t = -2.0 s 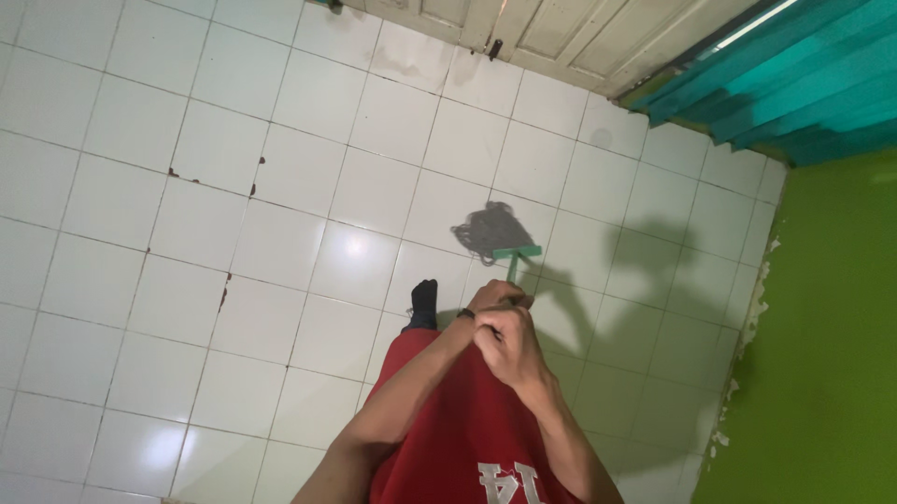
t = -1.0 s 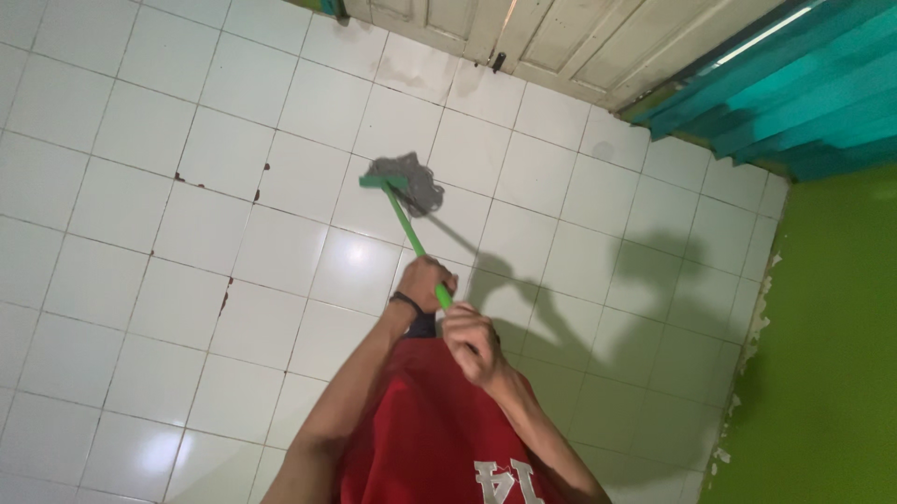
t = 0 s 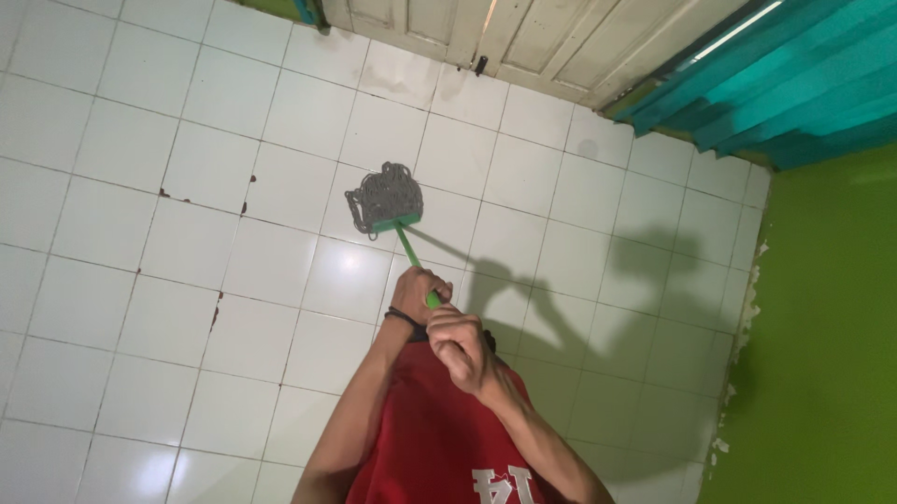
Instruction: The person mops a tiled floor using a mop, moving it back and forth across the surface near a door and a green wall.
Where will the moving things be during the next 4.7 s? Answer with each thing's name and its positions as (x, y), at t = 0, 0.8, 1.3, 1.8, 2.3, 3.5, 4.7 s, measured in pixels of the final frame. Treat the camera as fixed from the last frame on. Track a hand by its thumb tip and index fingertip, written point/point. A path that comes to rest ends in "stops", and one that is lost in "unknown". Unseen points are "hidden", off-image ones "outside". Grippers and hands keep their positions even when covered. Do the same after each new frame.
green-handled string mop: (397, 224) (372, 163) (378, 212) (348, 158) (383, 242) (395, 212) (523, 278)
left hand: (449, 290)/(437, 298) (439, 243)/(430, 254) (450, 289)/(438, 299) (421, 257)/(409, 265) (456, 290)/(443, 300) (485, 298)/(460, 298) (519, 359)/(511, 354)
right hand: (443, 349)/(449, 352) (435, 295)/(442, 300) (451, 348)/(460, 347) (415, 311)/(426, 311) (453, 326)/(462, 331) (487, 347)/(496, 346) (523, 413)/(527, 417)

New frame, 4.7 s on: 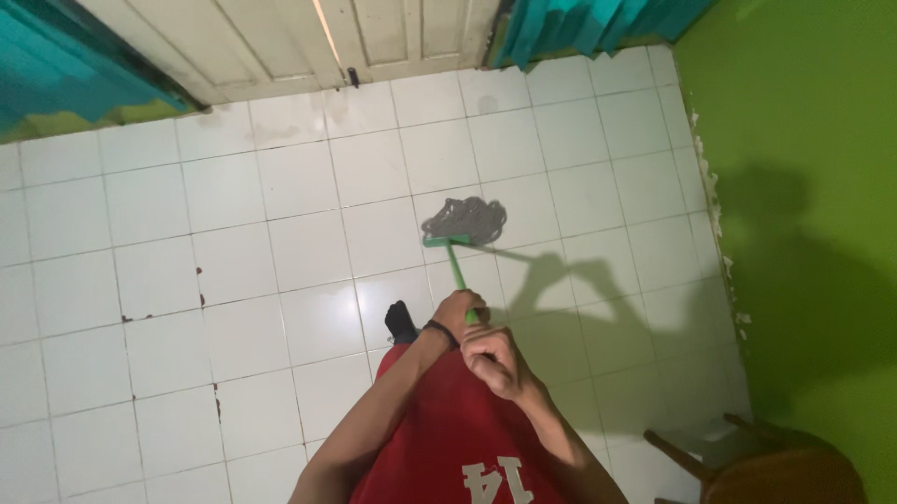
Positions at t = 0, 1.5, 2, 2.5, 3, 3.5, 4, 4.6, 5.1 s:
green-handled string mop: (448, 242) (359, 215) (480, 206) (433, 203) (325, 224) (304, 232) (427, 221) (443, 241) (318, 272)
left hand: (487, 320)/(480, 318) (463, 275)/(444, 280) (511, 285)/(495, 284) (481, 286)/(470, 289) (436, 288)/(429, 289) (436, 284)/(417, 290) (502, 277)/(483, 282) (497, 292)/(483, 296) (433, 304)/(425, 304)
right hand: (476, 364)/(486, 367) (451, 315)/(461, 315) (480, 305)/(486, 319) (466, 333)/(474, 332) (458, 327)/(464, 330) (442, 310)/(446, 322) (476, 308)/(486, 317) (478, 325)/(488, 327) (449, 333)/(457, 332)

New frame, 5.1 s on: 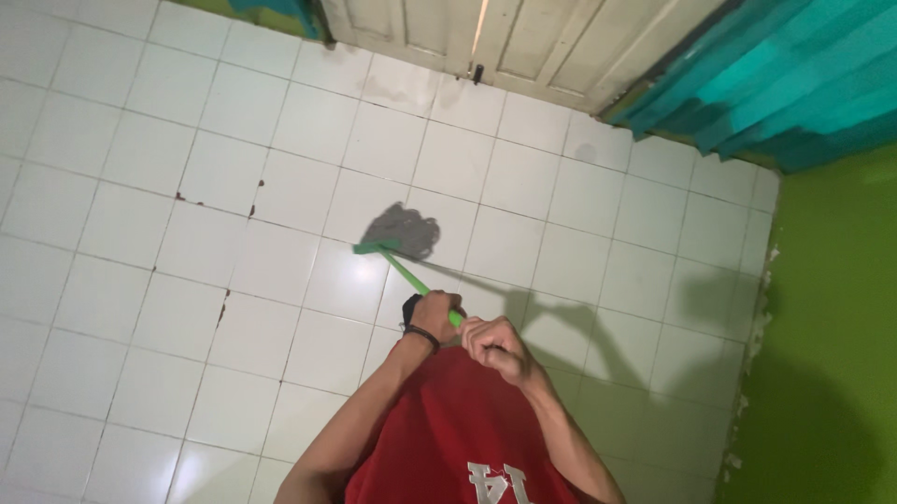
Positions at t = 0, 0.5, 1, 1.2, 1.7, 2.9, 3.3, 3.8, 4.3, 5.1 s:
green-handled string mop: (380, 248) (316, 227) (401, 230) (449, 237) (486, 281) (478, 154) (488, 149) (474, 230) (481, 184) (480, 204)
left hand: (467, 320)/(459, 316) (429, 304)/(412, 303) (499, 310)/(476, 308) (526, 318)/(499, 317) (540, 327)/(524, 332) (522, 265)/(509, 275) (525, 261)/(506, 274) (508, 309)/(492, 315) (501, 266)/(491, 271) (517, 288)/(501, 290)
right hand: (487, 363)/(492, 363) (435, 340)/(447, 342) (497, 351)/(503, 355) (512, 355)/(518, 362) (529, 348)/(529, 359) (505, 356)/(516, 360) (502, 362)/(513, 363) (491, 370)/(502, 375) (484, 328)/(495, 327) (504, 330)/(513, 339)

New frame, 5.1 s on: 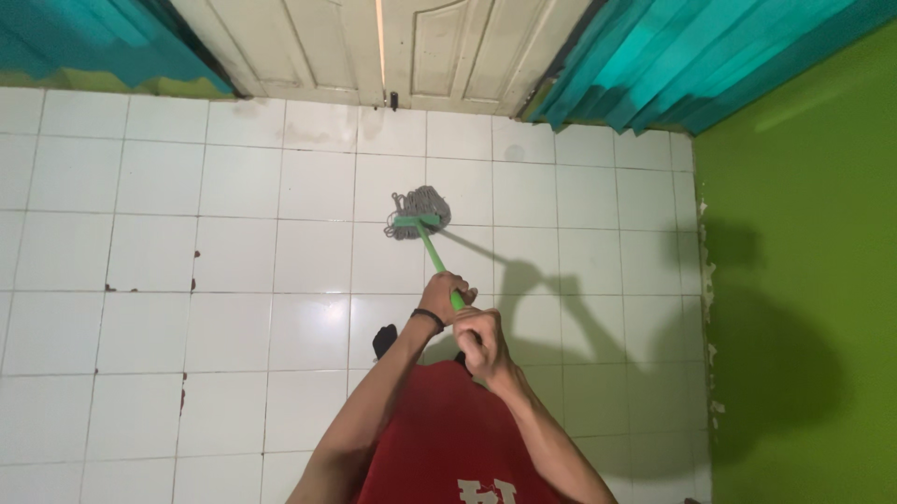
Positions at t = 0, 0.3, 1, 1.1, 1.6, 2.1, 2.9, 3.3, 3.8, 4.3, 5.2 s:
green-handled string mop: (418, 223) (424, 258) (386, 187) (386, 182) (459, 210) (484, 216) (551, 152) (627, 185) (562, 151) (484, 143) (315, 201)
left hand: (473, 294)/(459, 299) (474, 304)/(459, 314) (437, 274)/(427, 278) (442, 274)/(431, 266) (482, 302)/(471, 293) (500, 307)/(499, 300) (578, 265)/(565, 261) (603, 271)/(587, 268) (563, 222)/(549, 227) (515, 205)/(505, 215) (409, 222)/(404, 233)
right hand: (462, 335)/(473, 341) (459, 340)/(463, 346) (432, 324)/(442, 324) (430, 317)/(441, 319) (436, 328)/(448, 335) (490, 338)/(494, 341) (591, 285)/(588, 288) (600, 283)/(594, 285) (578, 247)/(574, 253) (528, 239)/(528, 244) (435, 242)/(446, 244)

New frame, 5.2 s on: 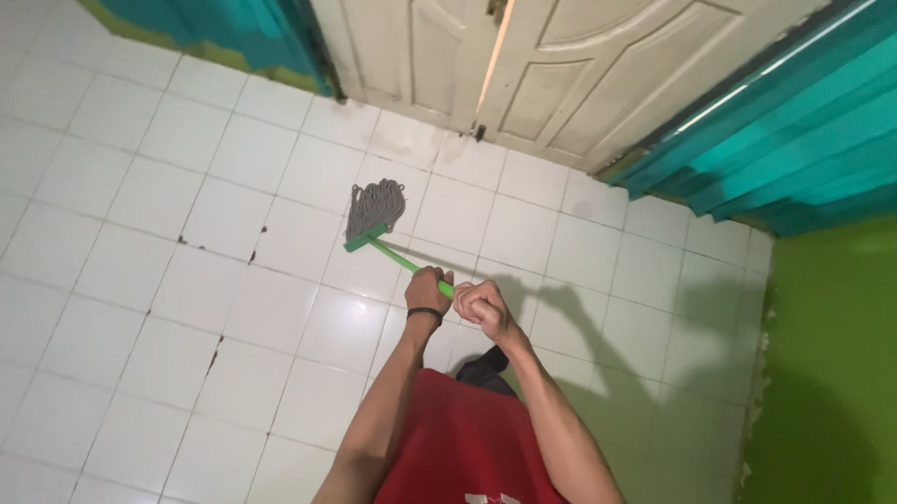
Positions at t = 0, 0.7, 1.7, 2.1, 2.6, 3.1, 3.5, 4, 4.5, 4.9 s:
green-handled string mop: (367, 237) (393, 279) (461, 368) (497, 403) (450, 327) (451, 263) (462, 301) (477, 263) (451, 228) (401, 233)
left hand: (451, 274)/(442, 283) (453, 316)/(444, 330) (506, 451)/(472, 446) (494, 483)/(489, 480) (462, 420)/(455, 422) (457, 368)/(469, 348) (482, 364)/(462, 370) (474, 328)/(459, 337) (469, 319)/(463, 308) (461, 313)/(455, 305)
right hand: (474, 313)/(485, 316) (455, 378)/(462, 379) outside outside outside/(444, 503) (458, 413)/(461, 421) (439, 422)/(445, 429) (427, 359)/(438, 376) (436, 330)/(454, 345) (435, 343)/(457, 340)

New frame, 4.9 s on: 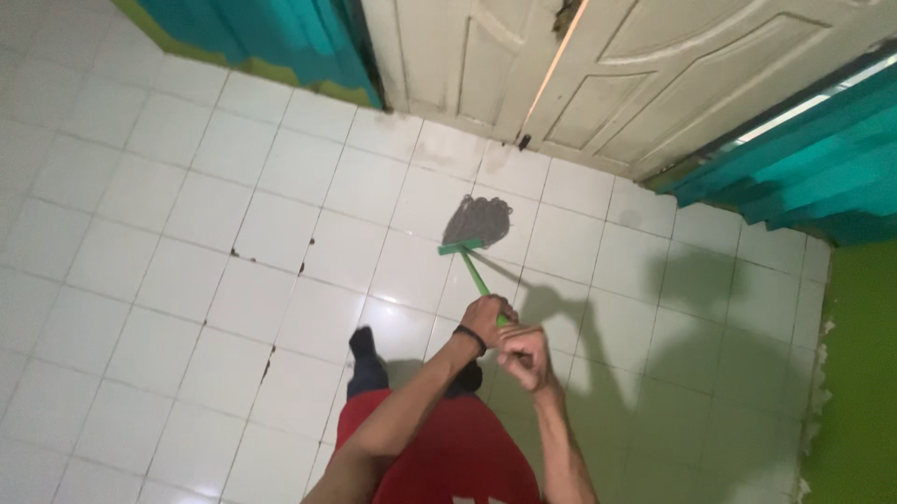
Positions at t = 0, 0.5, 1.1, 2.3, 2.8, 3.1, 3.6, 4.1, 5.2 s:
green-handled string mop: (461, 248) (353, 248) (316, 207) (322, 257) (287, 250) (325, 253) (367, 273) (327, 228) (327, 261)
left hand: (517, 329)/(511, 319) (451, 327)/(447, 315) (419, 281)/(413, 283) (422, 295)/(417, 293) (394, 292)/(390, 293) (429, 292)/(416, 306) (450, 314)/(445, 317) (406, 306)/(403, 310) (409, 314)/(408, 314)
right hand: (502, 364)/(524, 360) (445, 358)/(457, 353) (402, 313)/(412, 318) (404, 322)/(413, 316) (386, 324)/(394, 323) (419, 329)/(425, 331) (428, 346)/(437, 345) (399, 355)/(409, 347) (386, 350)/(405, 351)

